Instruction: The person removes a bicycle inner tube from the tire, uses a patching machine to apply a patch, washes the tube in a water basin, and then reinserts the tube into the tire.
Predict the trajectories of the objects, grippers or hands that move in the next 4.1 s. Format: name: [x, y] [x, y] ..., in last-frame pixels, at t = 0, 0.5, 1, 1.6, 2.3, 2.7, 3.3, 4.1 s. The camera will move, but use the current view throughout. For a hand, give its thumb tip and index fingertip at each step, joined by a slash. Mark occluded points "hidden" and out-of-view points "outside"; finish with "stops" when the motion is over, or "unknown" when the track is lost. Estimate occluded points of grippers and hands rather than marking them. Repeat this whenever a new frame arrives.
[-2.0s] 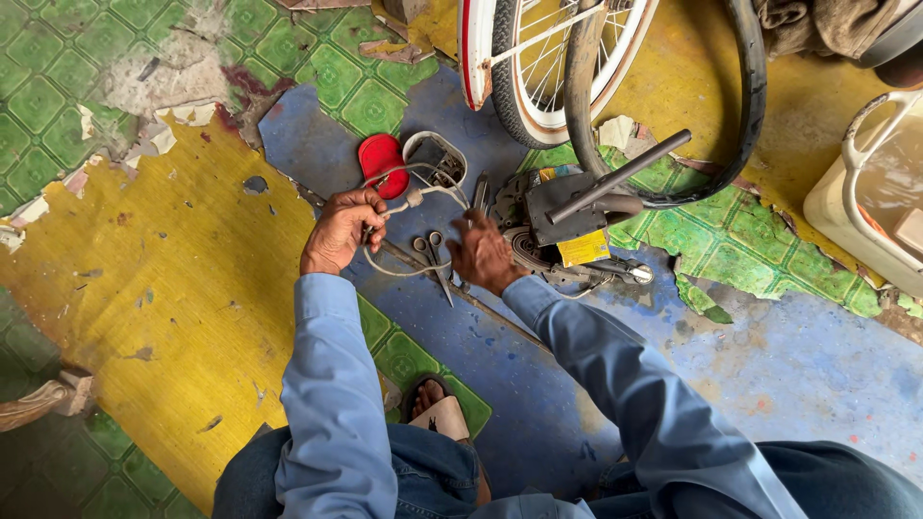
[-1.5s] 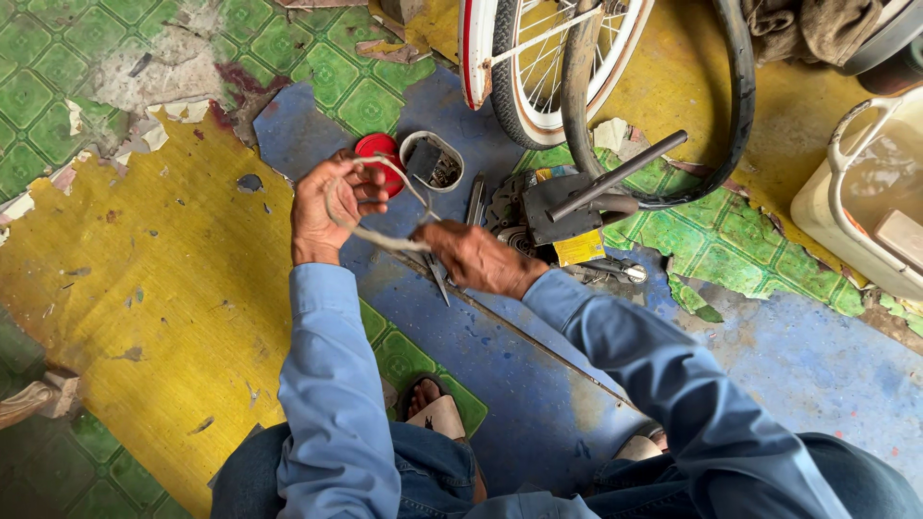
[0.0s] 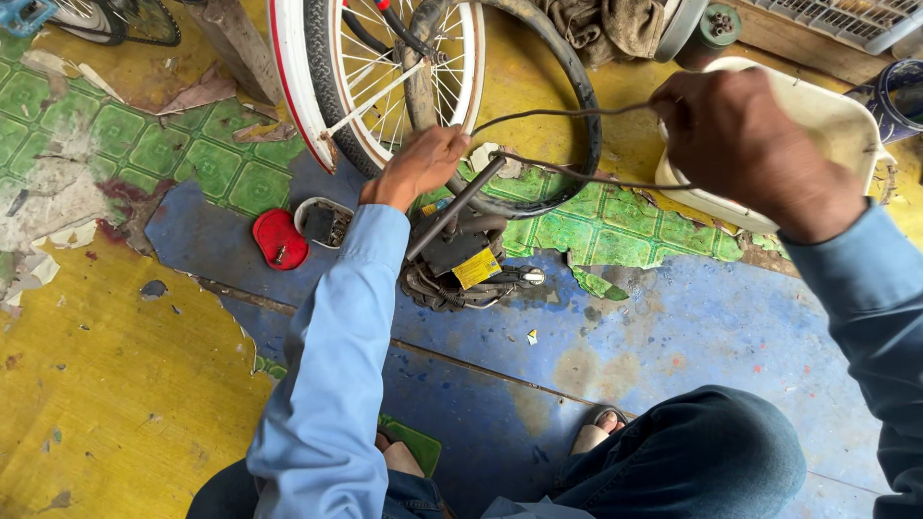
grey power cord: [577, 112] [639, 170] [587, 232] [517, 274] [394, 241] [397, 233] [405, 264] [443, 292]
left hand: [464, 136]/[461, 134] [619, 286]/[619, 241] [657, 342]/[626, 269] [535, 306]/[537, 315] [376, 284]/[392, 294] [402, 256]/[408, 285] [401, 244]/[413, 276] [405, 259]/[404, 248]
right hand: [657, 103]/[660, 113] [728, 139]/[745, 158] [666, 276]/[666, 279] [534, 292]/[540, 292] [537, 216]/[547, 217] [509, 147]/[505, 152] [519, 206]/[515, 196] [486, 281]/[488, 271]

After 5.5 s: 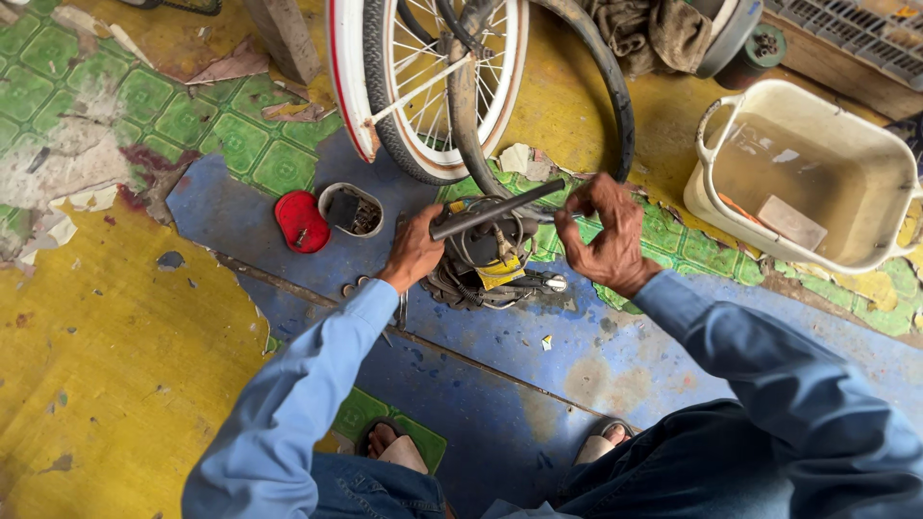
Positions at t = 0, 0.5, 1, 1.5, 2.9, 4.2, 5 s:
tube patching machine with yellow label: [487, 252] [469, 247] [460, 280] [317, 353] outside outside outside
grey power cord: [493, 259] [452, 238] hidden hidden hidden hidden hidden
left hand: [457, 227]/[451, 183] [355, 283]/[363, 262] [138, 352]/[156, 330] outside outside outside outside
right hand: [562, 208]/[572, 204] [468, 225]/[463, 212] [406, 246]/[411, 245] outside outside outside outside

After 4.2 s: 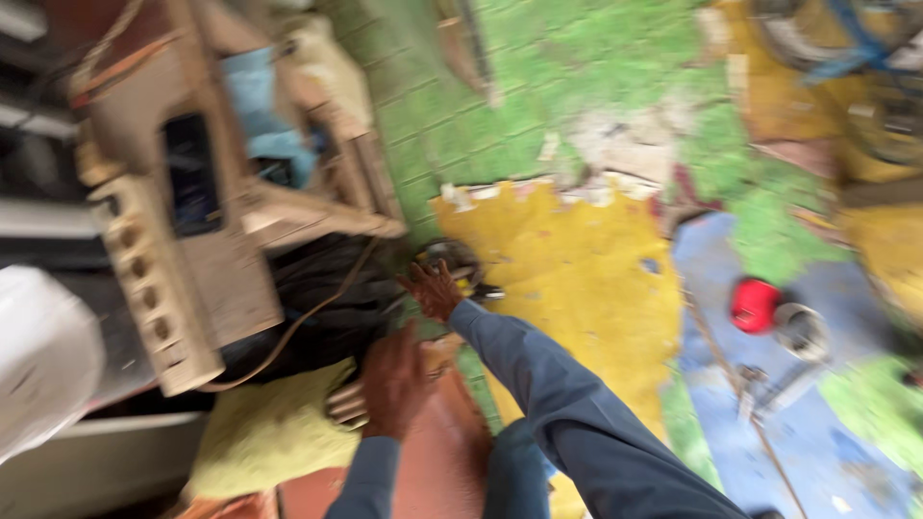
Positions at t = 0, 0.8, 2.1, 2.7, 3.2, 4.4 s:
left hand: [420, 348]/[410, 320] [647, 399]/[595, 342] outside outside outside outside
right hand: [408, 299]/[390, 271] outside outside outside outside outside

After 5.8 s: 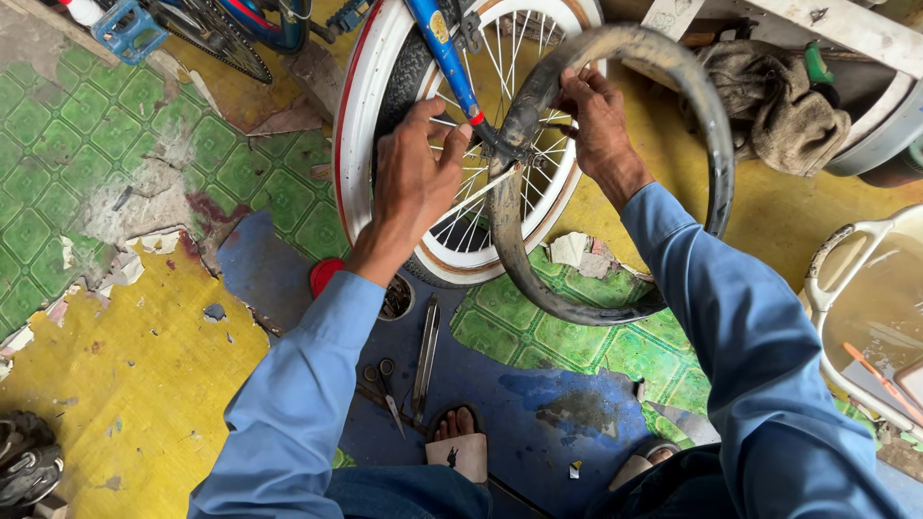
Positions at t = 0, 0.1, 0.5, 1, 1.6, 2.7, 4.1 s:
black bicycle inner tube: [715, 137] [722, 129] [650, 130] [670, 123] [681, 125] stops
left hand: [461, 127]/[441, 106] [452, 119]/[436, 101] [472, 101]/[465, 101] [447, 85]/[428, 66] [423, 86]/[361, 64] [414, 73]/[376, 55] [409, 73]/[377, 59]
right hand: [565, 73]/[563, 81] [555, 71]/[559, 72] [514, 113]/[520, 104] [574, 101]/[555, 82] [545, 167]/[554, 149] [562, 157]/[563, 154] [546, 175]/[573, 128]

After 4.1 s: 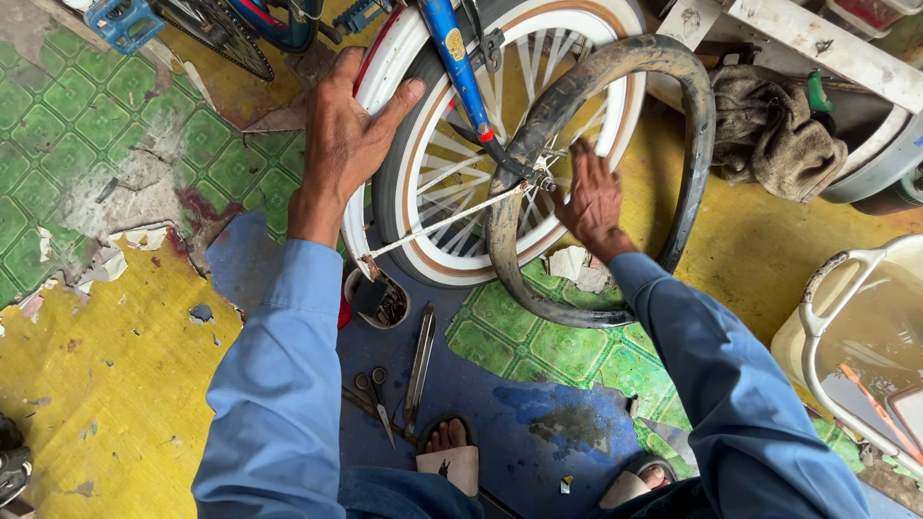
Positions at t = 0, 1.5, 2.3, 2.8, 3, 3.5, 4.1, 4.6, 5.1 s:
black bicycle inner tube: [698, 151] [703, 156] [698, 169] [690, 208] [690, 212] [705, 158] [690, 119] [698, 134] [698, 134]
right hand: [548, 190]/[577, 144] [548, 113]/[554, 135] [470, 249]/[473, 243] [464, 352]/[454, 347] [520, 284]/[503, 260] [690, 117]/[679, 127] [512, 146]/[521, 152] [506, 250]/[507, 252] [489, 245]/[505, 249]

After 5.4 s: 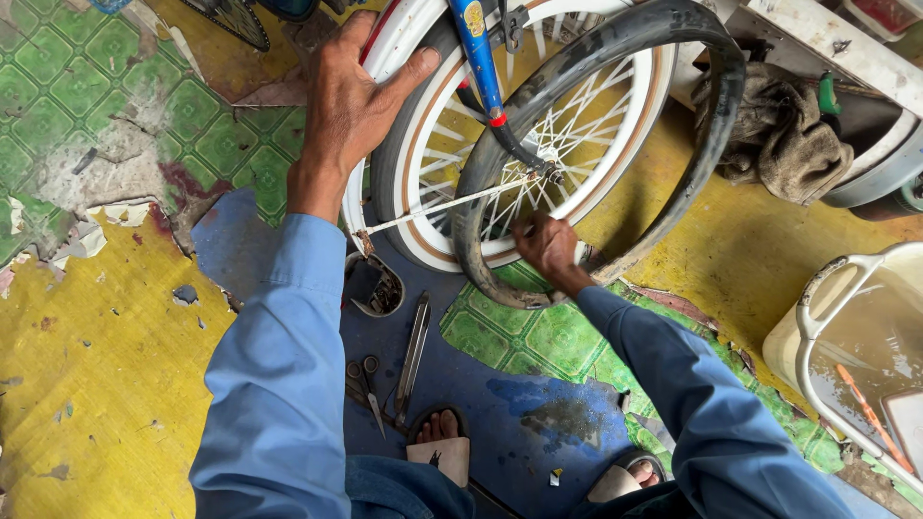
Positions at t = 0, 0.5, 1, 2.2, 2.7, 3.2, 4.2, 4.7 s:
left hand: [434, 58]/[400, 37] [431, 60]/[401, 29] [437, 67]/[393, 11] [447, 71]/[380, 7] [412, 51]/[371, 7] [404, 50]/[369, 3] [418, 83]/[365, 14] [504, 236]/[506, 218]
right hand: [517, 227]/[524, 225] [567, 196]/[584, 185] [574, 244]/[561, 232] [565, 268]/[557, 259] [564, 261]/[548, 253] [557, 264]/[544, 256] [557, 276]/[545, 266] [549, 275]/[541, 263]

